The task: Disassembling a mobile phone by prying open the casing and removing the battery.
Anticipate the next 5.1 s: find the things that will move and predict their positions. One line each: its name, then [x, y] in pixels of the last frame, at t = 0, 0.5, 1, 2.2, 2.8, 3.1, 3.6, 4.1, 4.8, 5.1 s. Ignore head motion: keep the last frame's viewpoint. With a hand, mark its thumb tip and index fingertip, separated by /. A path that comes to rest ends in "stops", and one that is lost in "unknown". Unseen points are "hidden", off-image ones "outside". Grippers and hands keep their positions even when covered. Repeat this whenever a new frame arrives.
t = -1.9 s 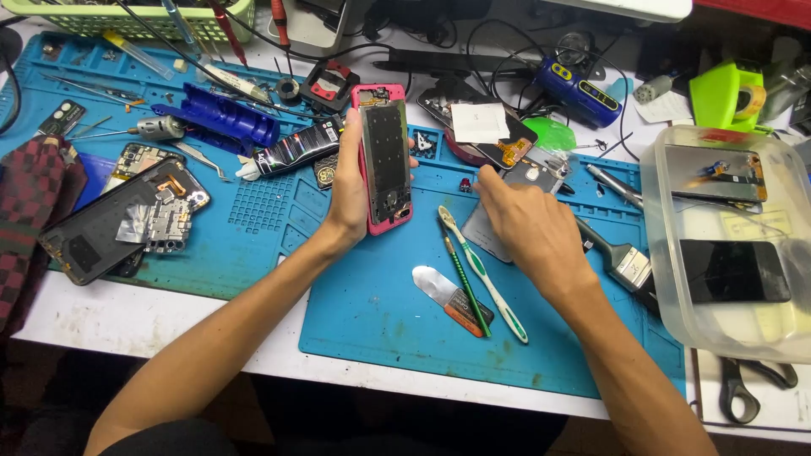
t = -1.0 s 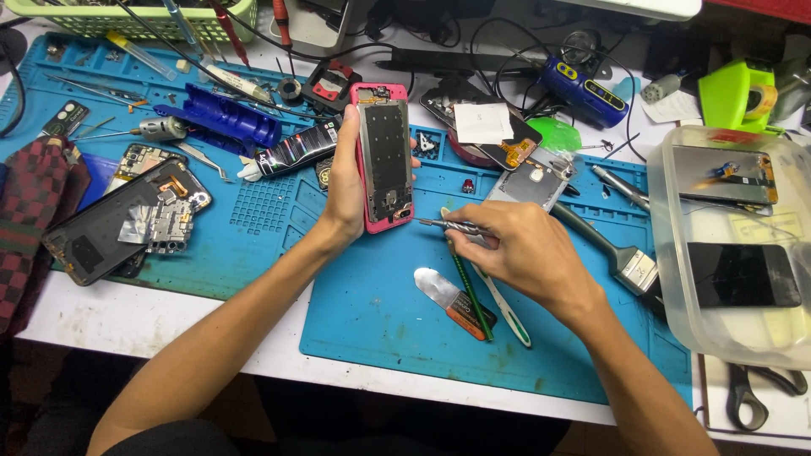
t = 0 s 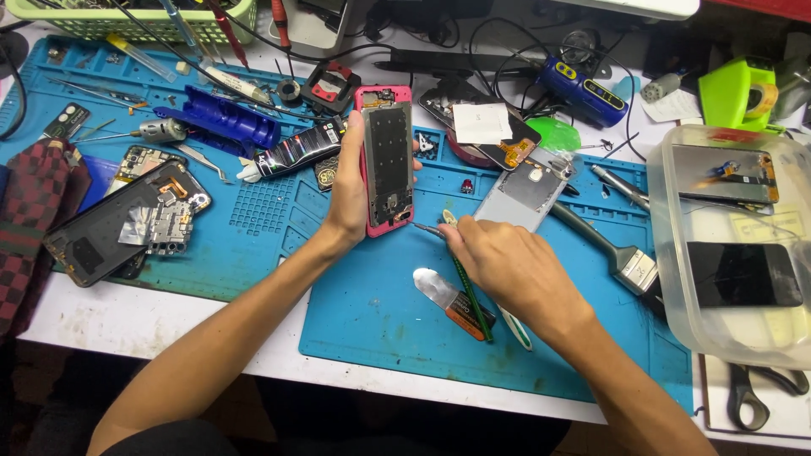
silver precision screwdriver: [442, 233] [441, 235] [456, 243] hidden hidden hidden [447, 221] [448, 244] [428, 255] [423, 252]
right hand: [448, 235]/[468, 246] [449, 240]/[472, 251] [442, 250]/[445, 211] [494, 202]/[488, 204] [494, 192]/[487, 192] [504, 188]/[490, 163] [446, 228]/[436, 208] [438, 246]/[425, 239] [432, 255]/[452, 275] [435, 254]/[450, 269]

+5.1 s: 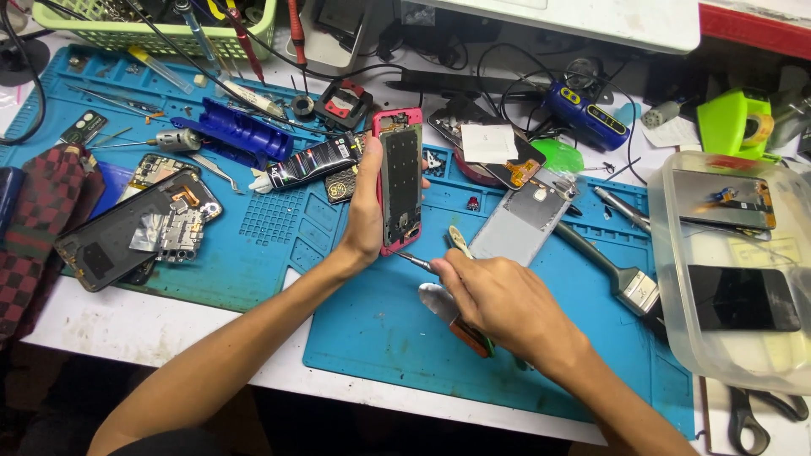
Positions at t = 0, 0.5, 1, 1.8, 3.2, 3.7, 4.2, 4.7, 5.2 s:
pink-framed smartphone: [399, 181] [400, 181] [397, 180] [398, 181] [405, 186] [433, 182] [424, 186] [415, 185] [436, 205]
silver precision screwdriver: [431, 267] [451, 274] [450, 274] [434, 266] hidden [539, 178] hidden hidden hidden
green and white toothbrush: [460, 243] [460, 243] [460, 243] [460, 243] [460, 243] [460, 243] [460, 243] [460, 243] [530, 353]
left hand: [369, 150]/[414, 135] [370, 149]/[415, 137] [370, 141]/[423, 145] [369, 142]/[419, 139] [375, 142]/[427, 147] [403, 129]/[465, 154] [388, 127]/[460, 153] [401, 147]/[437, 145] [420, 154]/[486, 161]
right hand: [443, 269]/[456, 284] [433, 284]/[437, 242] [432, 285]/[446, 262] [440, 272]/[445, 268] [506, 208]/[505, 204] [533, 185]/[537, 154] [519, 239]/[531, 208] [482, 222]/[495, 193] [437, 247]/[437, 233]

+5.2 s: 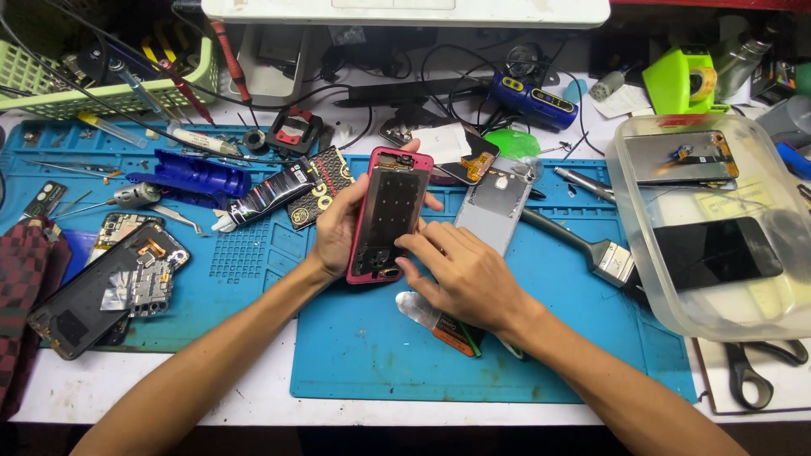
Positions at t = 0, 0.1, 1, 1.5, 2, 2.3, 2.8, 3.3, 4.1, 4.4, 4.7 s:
pink-framed smartphone: [389, 217] [391, 219] [378, 206] [377, 205] [377, 206] [376, 206] [377, 207] [379, 215] [377, 216] [380, 220] [381, 222]
silver precision screwdriver: hidden hidden [438, 264] [440, 262] [448, 240] [453, 226] [462, 200] [473, 206] [472, 208] [469, 208] [482, 215]
green and white toothbrush: [509, 347] [510, 348] [470, 300] [422, 280] [429, 274] [469, 289] stops
thin green brush: [468, 336] [468, 336] [473, 319] hidden hidden hidden [452, 266] stops
left hand: [363, 170]/[431, 165] [363, 178]/[418, 150] [349, 162]/[409, 180] [349, 162]/[406, 175] [350, 163]/[407, 176] [348, 163]/[404, 175] [357, 162]/[414, 178] [374, 164]/[426, 190] [379, 169]/[423, 164] [387, 180]/[422, 166] [397, 188]/[422, 172]
right hand: [401, 257]/[398, 243] [401, 259]/[397, 243] [443, 274]/[441, 254] [423, 254]/[429, 254] [426, 242]/[434, 245] [426, 236]/[430, 238] [454, 208]/[456, 197] [458, 208]/[458, 195] [461, 193]/[456, 212] [466, 191]/[460, 225] [449, 213]/[467, 176]

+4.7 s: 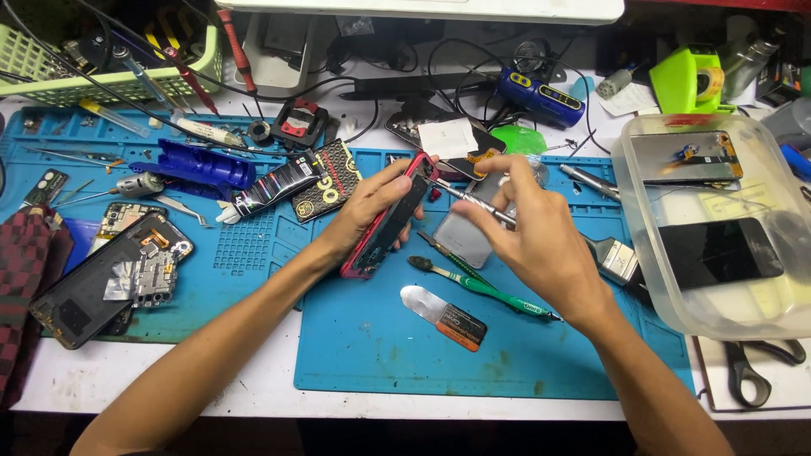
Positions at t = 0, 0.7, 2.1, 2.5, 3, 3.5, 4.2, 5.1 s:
silver precision screwdriver: [492, 212] [489, 213] [483, 210] [454, 187] [461, 186] [467, 185] hidden hidden
left hand: [406, 182]/[430, 167] [403, 178]/[432, 167] [402, 174]/[433, 164] [401, 172]/[433, 163] [397, 175]/[430, 167] [387, 164]/[424, 166] [375, 162]/[406, 146] [427, 203]/[388, 129]
right hand: [458, 209]/[477, 171] [465, 202]/[473, 185] [474, 212]/[468, 194] [468, 195]/[465, 194] [459, 190]/[457, 185] [489, 195]/[482, 196] [503, 215]/[509, 198] [404, 268]/[389, 227]

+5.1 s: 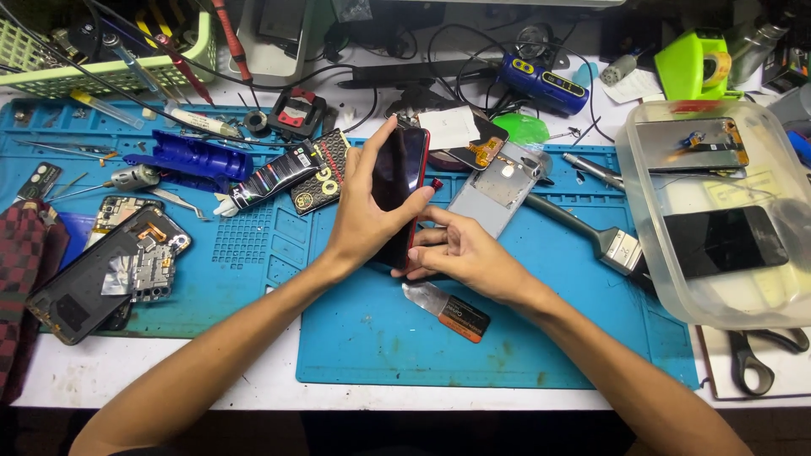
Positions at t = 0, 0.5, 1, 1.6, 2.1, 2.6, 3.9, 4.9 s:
pink-framed smartphone: [398, 193] [399, 194] [404, 195] [409, 201] [424, 202] [429, 207] [416, 183] [417, 200]
left hand: [431, 191]/[390, 116] [432, 195]/[390, 119] [442, 199]/[392, 114] [404, 172]/[405, 114] [447, 219]/[425, 135] [447, 236]/[442, 145] [424, 206]/[417, 138] [412, 213]/[438, 165]
right hand: [408, 258]/[392, 216] [413, 259]/[397, 212] [418, 257]/[406, 227] [423, 236]/[407, 213] [454, 208]/[447, 140] [470, 187]/[454, 164] [474, 204]/[458, 156] [482, 203]/[461, 187]

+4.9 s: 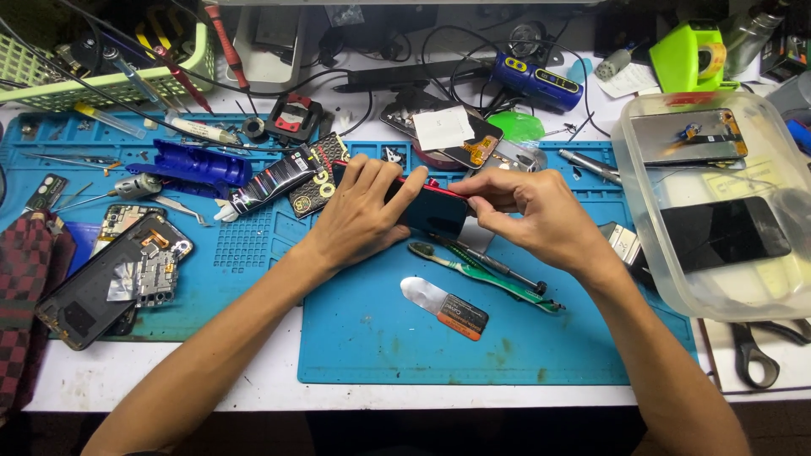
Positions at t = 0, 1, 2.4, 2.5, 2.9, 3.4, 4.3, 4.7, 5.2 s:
pink-framed smartphone: [408, 203] [409, 146] [437, 197] [436, 200] [397, 170] [397, 174] [406, 180] [401, 175] [425, 187]
left hand: [406, 216]/[428, 168] [370, 185]/[347, 101] [450, 254]/[424, 134] [448, 256]/[426, 133] [407, 194]/[369, 115] [407, 196]/[380, 105] [406, 207]/[393, 120] [410, 203]/[390, 117] [418, 241]/[417, 130]
right hand: [472, 204]/[450, 189] [460, 211]/[442, 175] [476, 186]/[470, 150] [476, 183]/[470, 152] [432, 209]/[432, 157] [405, 248]/[412, 171] [424, 248]/[420, 170] [406, 251]/[411, 171] [469, 178]/[458, 148]

